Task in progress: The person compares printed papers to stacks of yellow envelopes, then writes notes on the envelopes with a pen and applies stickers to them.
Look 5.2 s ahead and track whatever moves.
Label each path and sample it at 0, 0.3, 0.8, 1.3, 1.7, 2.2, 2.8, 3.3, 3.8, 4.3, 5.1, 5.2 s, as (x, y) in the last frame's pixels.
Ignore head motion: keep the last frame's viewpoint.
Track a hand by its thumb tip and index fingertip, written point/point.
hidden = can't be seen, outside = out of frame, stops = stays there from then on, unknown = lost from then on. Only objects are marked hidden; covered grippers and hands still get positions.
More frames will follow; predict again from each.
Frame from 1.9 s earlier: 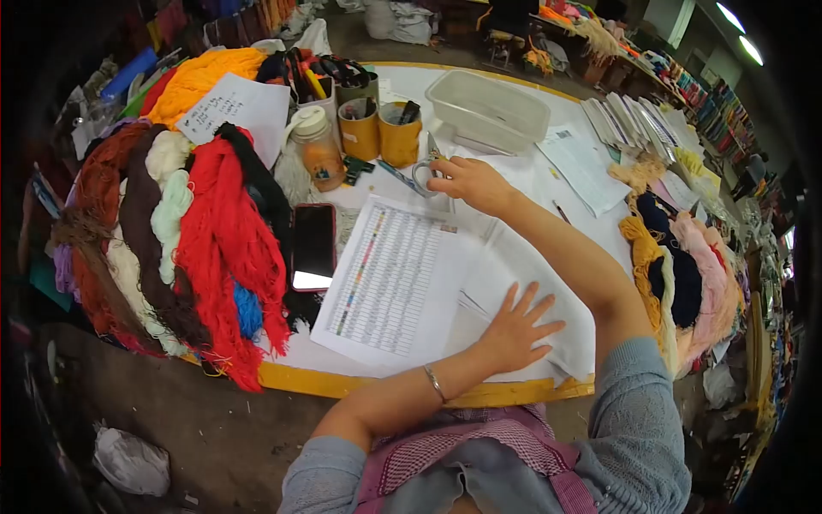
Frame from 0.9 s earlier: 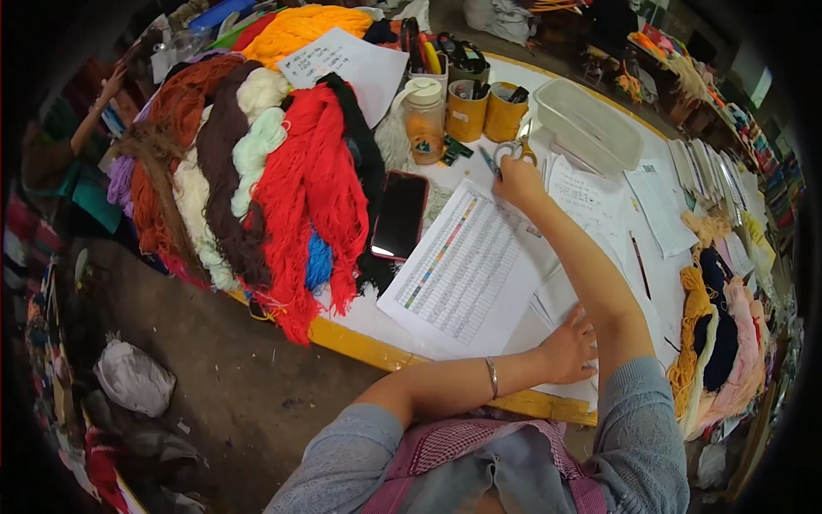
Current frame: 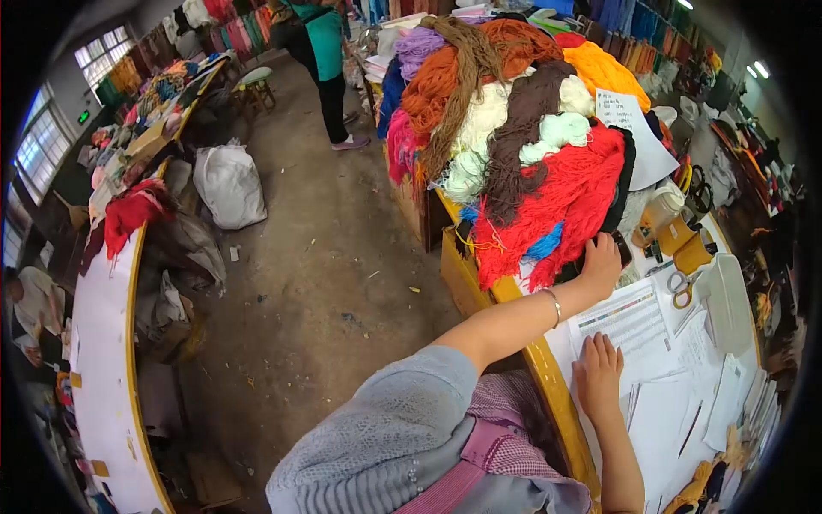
printed chart with color stripe: (623, 329) (623, 329) (640, 336) (649, 318) (642, 307) (635, 293) stops
joined white sheets with printed table: (661, 424) (661, 424) (661, 424) (661, 424) (661, 424) (653, 442) (637, 438) (640, 440) (641, 426) stops
left hand: (606, 269)/(606, 246) (609, 264)/(605, 265) (614, 315)/(606, 296) (621, 294)/(631, 276) (638, 293)/(645, 283) (647, 394)/(651, 371) (653, 450)/(665, 445) (647, 462)/(670, 450) (653, 452)/(671, 447) (658, 462)/(673, 451) (653, 463)/(663, 451) (651, 462)/(662, 451)
right hand: (577, 370)/(591, 339) (604, 379)/(605, 356) (587, 394)/(611, 380) (590, 392)/(611, 377) (662, 452)/(670, 448) (649, 461)/(675, 460) (645, 466)/(650, 473) (660, 470)/(665, 470) (643, 465)/(664, 455) (649, 467)/(670, 458) unknown

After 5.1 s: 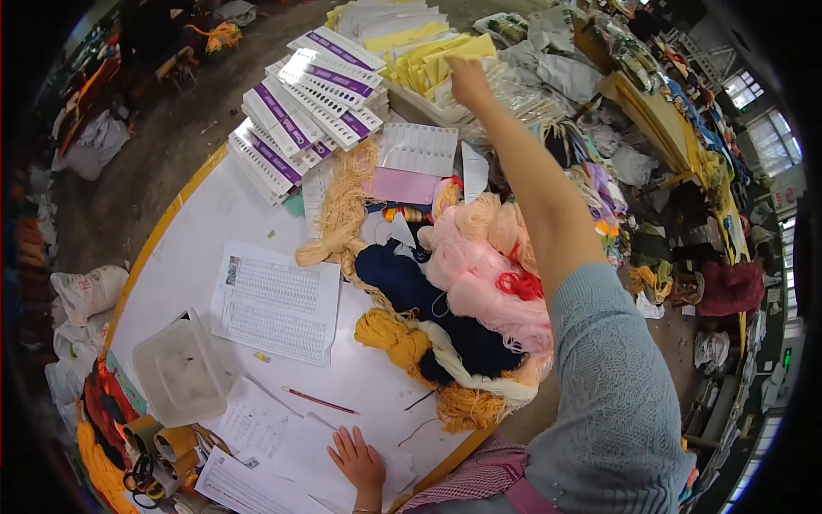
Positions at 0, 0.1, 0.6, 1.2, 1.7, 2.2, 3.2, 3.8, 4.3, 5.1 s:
yellow sticker sheet: hidden hidden hidden hidden hidden (444, 63) (443, 77) (382, 370) (351, 408) (391, 471)
left hand: (367, 450)/(353, 431) (367, 450)/(353, 431) (367, 449)/(355, 432) (367, 450)/(355, 431) (366, 451)/(355, 432) (366, 451)/(354, 432) (367, 451)/(355, 432) (336, 444)/(356, 428) (348, 491)/(342, 476) outside
right hand: (451, 72)/(444, 60) (449, 70)/(440, 56) (479, 76)/(477, 73) (462, 85)/(456, 78) (449, 84)/(438, 67) (425, 68)/(417, 50) (455, 104)/(443, 95) (421, 453)/(422, 455) (422, 495)/(396, 494) outside

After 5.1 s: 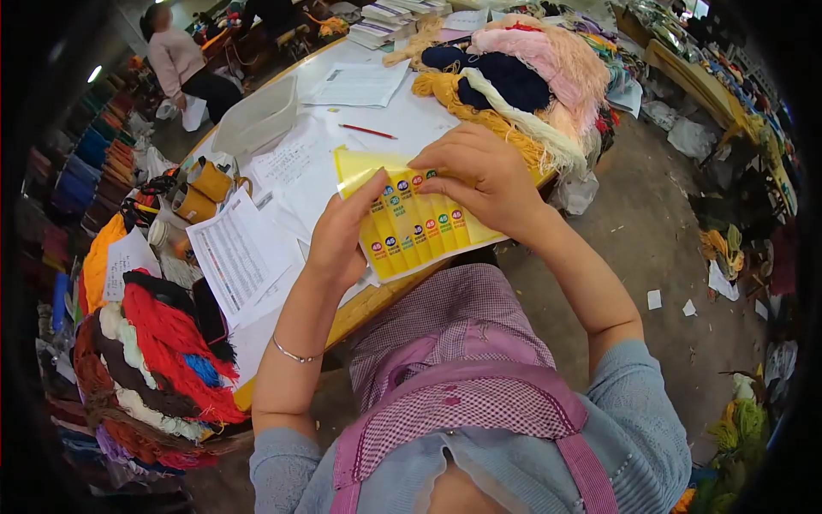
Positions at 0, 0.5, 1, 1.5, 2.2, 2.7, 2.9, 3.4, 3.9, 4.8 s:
joined white sheets with printed table: (317, 206) (317, 206) (317, 206) (327, 189) (318, 227) (327, 229) (330, 229) (338, 231) (343, 232) (342, 245)
stack of white papers: (302, 225) (302, 225) (302, 225) (332, 221) (319, 252) stops
yellow sticker sheet: (411, 212) (420, 164) (401, 135) stops
small yellow sticker: (421, 177) (464, 127) (469, 157) (417, 192) (391, 218) (393, 215) (393, 214) (394, 215) (389, 209) (425, 180)
small yellow sticker: hidden hidden (482, 168) hidden hidden hidden hidden hidden hidden (394, 187)
left hand: (377, 174)/(397, 168) (381, 141)/(400, 142) (373, 159)/(369, 156) (384, 258)/(388, 228) (392, 250)/(394, 228) (392, 249)/(395, 225) (393, 249)/(396, 224) (392, 249)/(395, 225) (393, 249)/(392, 220) (317, 277)/(296, 260)
right hand: (428, 189)/(424, 168) (493, 127)/(496, 121) (485, 150)/(486, 145) (425, 173)/(422, 176) (390, 210)/(392, 208) (394, 208)/(394, 207) (393, 209)/(395, 206) (393, 208)/(397, 205) (392, 207)/(388, 197) (399, 178)/(392, 164)

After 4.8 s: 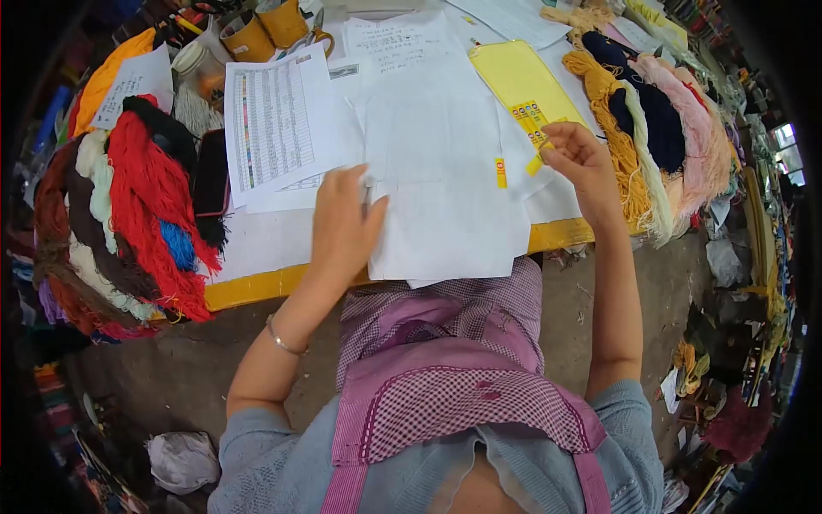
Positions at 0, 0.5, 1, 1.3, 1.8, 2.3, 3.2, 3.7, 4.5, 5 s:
joined white sheets with printed table: (443, 184) (476, 185) (493, 178) (498, 185) (500, 194) (496, 201) stops
small yellow sticker: (538, 159) (511, 178) (500, 178) (496, 186) (477, 193) (456, 204) (454, 202) (450, 209) stops
left hand: (385, 202)/(369, 167) (437, 223)/(422, 206) (464, 219)/(453, 205) (476, 220)/(465, 220) (463, 243)/(462, 215) (463, 250)/(463, 220) (461, 254)/(469, 225) (511, 125)/(515, 123) (587, 114)/(587, 103) (589, 109)/(589, 105)
right hand: (545, 153)/(544, 132) (526, 172)/(526, 163) (512, 168)/(507, 175) (511, 179)/(506, 182) (490, 177)/(487, 185) (456, 189)/(460, 186) (458, 197)/(477, 171) (551, 136)/(557, 128) (596, 118)/(599, 123) (595, 115)/(597, 115)

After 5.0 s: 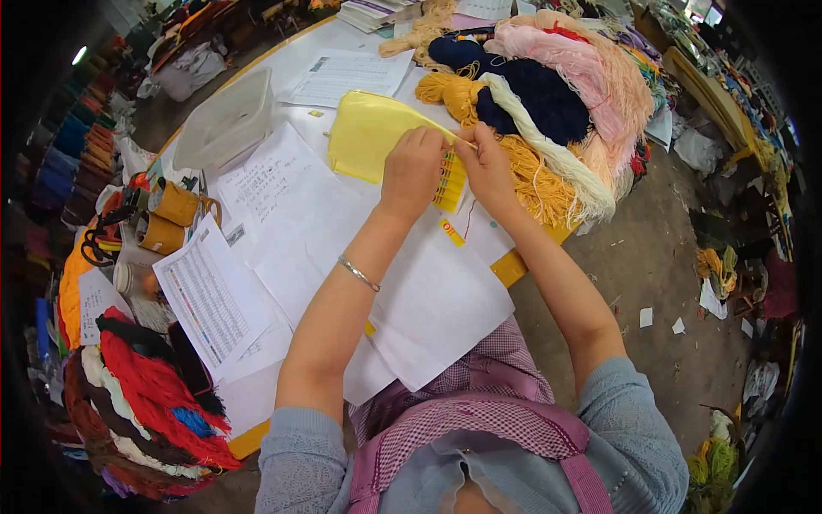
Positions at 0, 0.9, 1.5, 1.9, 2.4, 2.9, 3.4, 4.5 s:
yellow sticker sheet: (392, 144) (407, 159) (400, 157) (400, 157) (400, 157) (400, 157) (400, 157) (407, 137)
small yellow sticker: hidden (462, 130) (391, 290) (378, 300) (374, 312) stops
left hand: (442, 150)/(439, 147) (401, 136)/(391, 113) (369, 334)/(349, 296) (381, 362)/(367, 337) (379, 361)/(366, 341) (376, 361)/(368, 340) (355, 289)/(350, 267) (434, 163)/(433, 143)
right hand: (456, 147)/(460, 144) (455, 129)/(453, 122) (397, 292)/(400, 288) (385, 296)/(392, 291) (378, 307)/(387, 298) (371, 304)/(390, 283) (456, 179)/(462, 166) (445, 171)/(459, 131)

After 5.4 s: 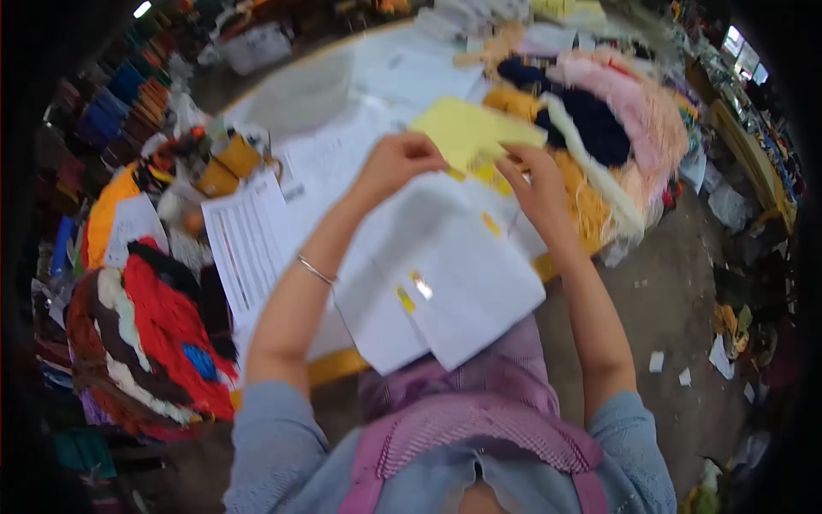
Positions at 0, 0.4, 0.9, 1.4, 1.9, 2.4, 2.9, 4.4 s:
joined white sheets with printed table: (456, 267) (456, 267) (456, 267) (456, 267) (449, 246) (489, 192) (509, 203) (497, 109)
stack of white papers: (372, 283) (372, 283) (372, 283) (372, 283) (373, 289) (420, 268) (432, 260) (373, 118)
small yellow sticker: (453, 172) (391, 273) (402, 274) (401, 275) (399, 267) hidden hidden hidden
left hand: (441, 167)/(439, 164) (388, 262)/(382, 260) (400, 264)/(388, 257) (403, 257)/(383, 227) (336, 274)/(309, 256) (361, 260)/(349, 242) (368, 244)/(346, 235) (350, 168)/(346, 141)
right hand: (500, 168)/(506, 149) (438, 272)/(436, 260) (423, 293)/(422, 279) (400, 328)/(406, 281) (424, 304)/(419, 286) (538, 186)/(525, 175) (551, 179)/(541, 171) (475, 171)/(483, 119)

